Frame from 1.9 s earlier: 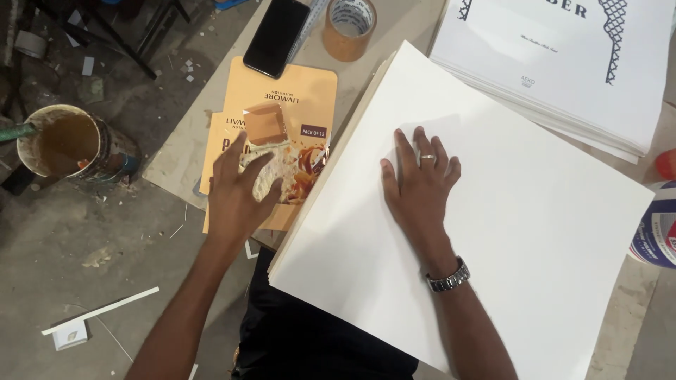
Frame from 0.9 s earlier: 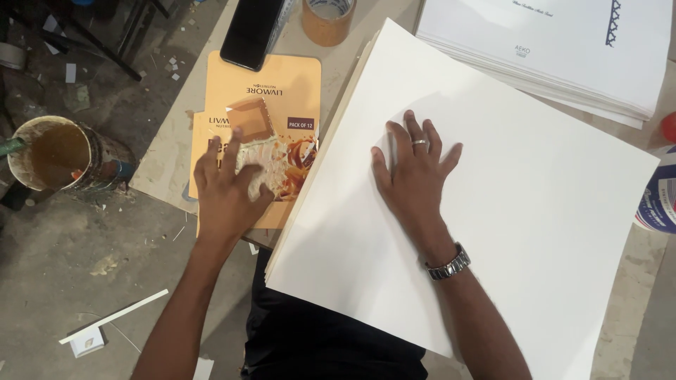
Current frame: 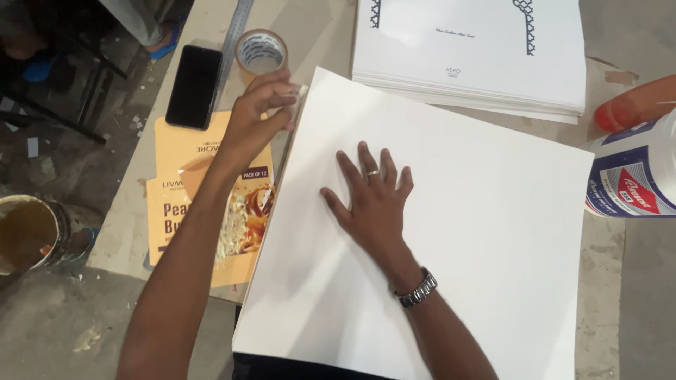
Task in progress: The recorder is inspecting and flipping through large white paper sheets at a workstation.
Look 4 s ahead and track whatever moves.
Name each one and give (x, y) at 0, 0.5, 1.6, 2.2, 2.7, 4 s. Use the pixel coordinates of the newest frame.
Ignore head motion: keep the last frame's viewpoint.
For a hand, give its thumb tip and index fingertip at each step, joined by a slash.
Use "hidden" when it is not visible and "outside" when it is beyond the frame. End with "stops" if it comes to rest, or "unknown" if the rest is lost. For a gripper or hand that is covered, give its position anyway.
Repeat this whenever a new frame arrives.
left hand: (291, 111)/(299, 90) (310, 86)/(317, 72) (305, 104)/(314, 95) (272, 210)/(285, 198) (245, 332)/(251, 324) (223, 356)/(242, 336)
right hand: (325, 192)/(342, 154) (327, 194)/(344, 155) (329, 194)/(345, 155) (335, 188)/(349, 152) stops

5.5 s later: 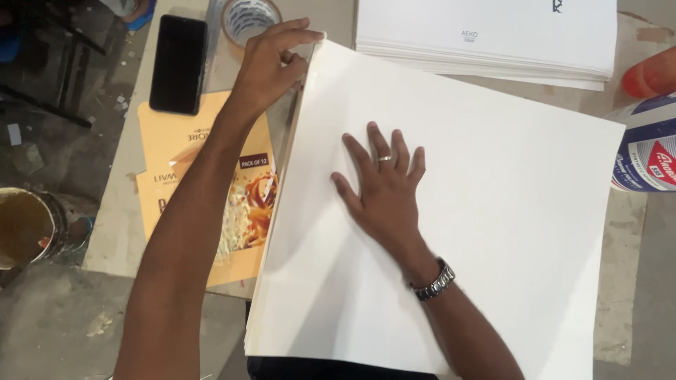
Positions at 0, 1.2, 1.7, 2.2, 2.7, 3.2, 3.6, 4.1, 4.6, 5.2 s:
left hand: (298, 64)/(318, 37) (260, 267)/(272, 259) (243, 378)/(251, 361) (242, 364)/(254, 338) (286, 152)/(291, 121) (289, 58)/(310, 55) (281, 113)/(300, 109) (280, 183)/(276, 180) outside/(367, 285) (366, 367)/(367, 291)
right hand: (336, 179)/(349, 138) (338, 178)/(351, 139) (342, 176)/(354, 139) (341, 176)/(353, 137) (337, 176)/(349, 134) (333, 178)/(347, 137) (334, 177)/(347, 137) (336, 176)/(349, 136) (416, 219)/(413, 200) (383, 367)/(380, 314)

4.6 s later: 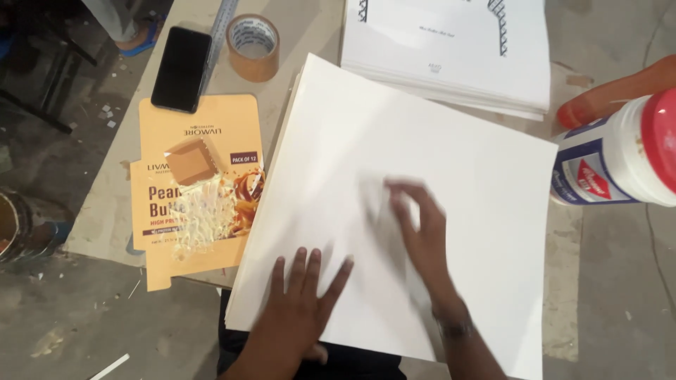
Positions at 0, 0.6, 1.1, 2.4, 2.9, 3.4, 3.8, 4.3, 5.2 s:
large white paper sheet with printed underside: (404, 222) (404, 222) (436, 198) (493, 2) (485, 5) (456, 18) outside hidden hidden
left hand: (323, 357)/(347, 259) (342, 340)/(348, 264) (324, 253)/(317, 210) (307, 237)/(310, 221) (307, 252)/(315, 232) (320, 250)/(320, 221) (319, 259)/(323, 216) (307, 288)/(302, 222) (202, 158)/(180, 120)
right hand: (391, 200)/(389, 186) (357, 342)/(357, 289) (419, 178)/(414, 149) (400, 62)/(418, 40) (406, 56)/(414, 41) (397, 70)/(415, 34) (403, 74)/(406, 43) (357, 139)/(364, 116) (333, 177)/(342, 151)

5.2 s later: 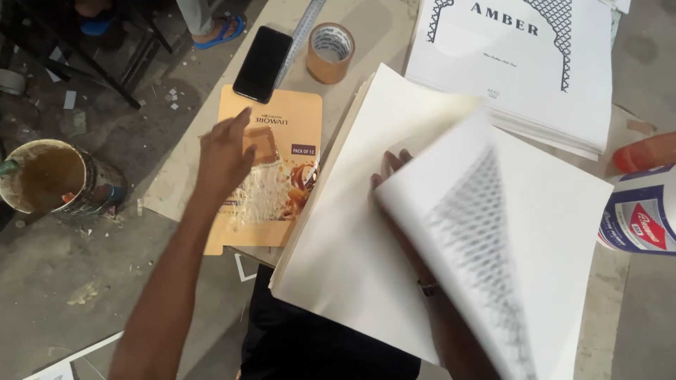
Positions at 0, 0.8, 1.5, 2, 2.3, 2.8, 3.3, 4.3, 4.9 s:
left hand: (256, 146)/(244, 108) (258, 146)/(271, 98) (269, 192)/(263, 169) (262, 201)/(261, 189) (232, 199)/(247, 183) (355, 113)/(363, 92) (374, 86)/(383, 76) (374, 82)/(386, 76) (372, 80)/(384, 76)
right hand: (378, 183)/(391, 159) (375, 181)/(392, 159) (377, 181)/(394, 158) (382, 179)/(401, 155) (385, 176)/(404, 153) (385, 179)/(407, 148) stops

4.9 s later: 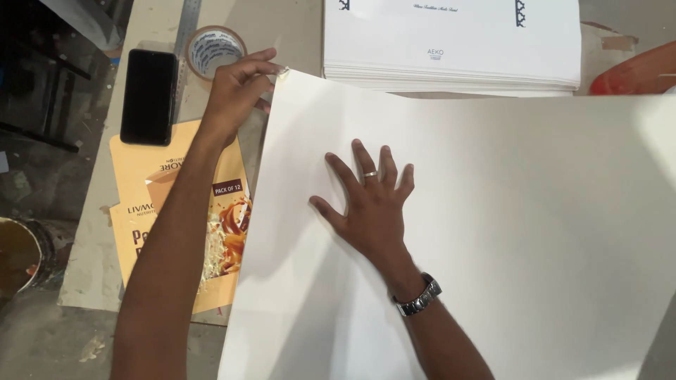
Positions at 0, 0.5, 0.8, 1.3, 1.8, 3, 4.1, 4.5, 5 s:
left hand: (266, 83)/(279, 73) (252, 144)/(267, 137) (243, 211)/(256, 200) (229, 348)/(236, 345) (213, 356)/(232, 337) (257, 94)/(272, 75) (244, 194)/(258, 191) (215, 343)/(230, 349) outside/(296, 333)
right hand: (313, 202)/(330, 158) (312, 202)/(327, 159) (312, 201)/(327, 156) (319, 198)/(334, 158) (319, 198)/(336, 158) (308, 198)/(325, 156) (312, 193)/(324, 154) (318, 190)/(326, 154) (330, 189)/(333, 157)

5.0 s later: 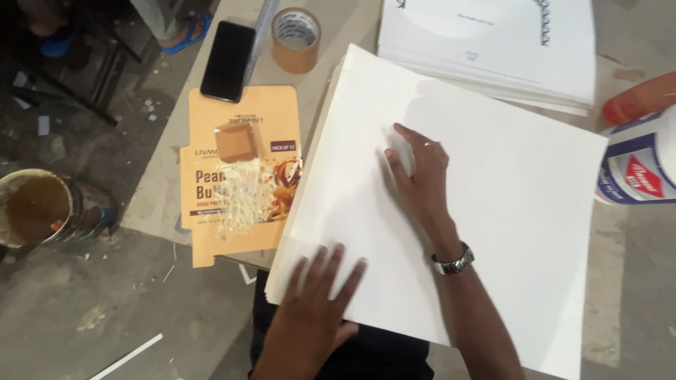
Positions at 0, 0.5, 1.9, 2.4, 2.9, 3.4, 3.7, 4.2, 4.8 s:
large white paper sheet with printed underside: (444, 211) (444, 211) (471, 255) (492, 191) (558, 54) (539, 3) outside outside hidden
left hand: (356, 318)/(353, 259) (349, 334)/(355, 255) (358, 329)/(364, 280) (384, 338)/(393, 311) (375, 273)/(367, 223) (373, 287)/(362, 246) (357, 276)/(354, 251) (360, 283)/(354, 253) (370, 290)/(359, 244)
right hand: (392, 154)/(400, 128) (369, 343)/(381, 273) (382, 323)/(396, 274) (416, 290)/(404, 259) (439, 83)/(440, 78) (417, 59)/(425, 63) (415, 46)/(426, 51) (416, 45)/(428, 47) (394, 97)/(401, 84)

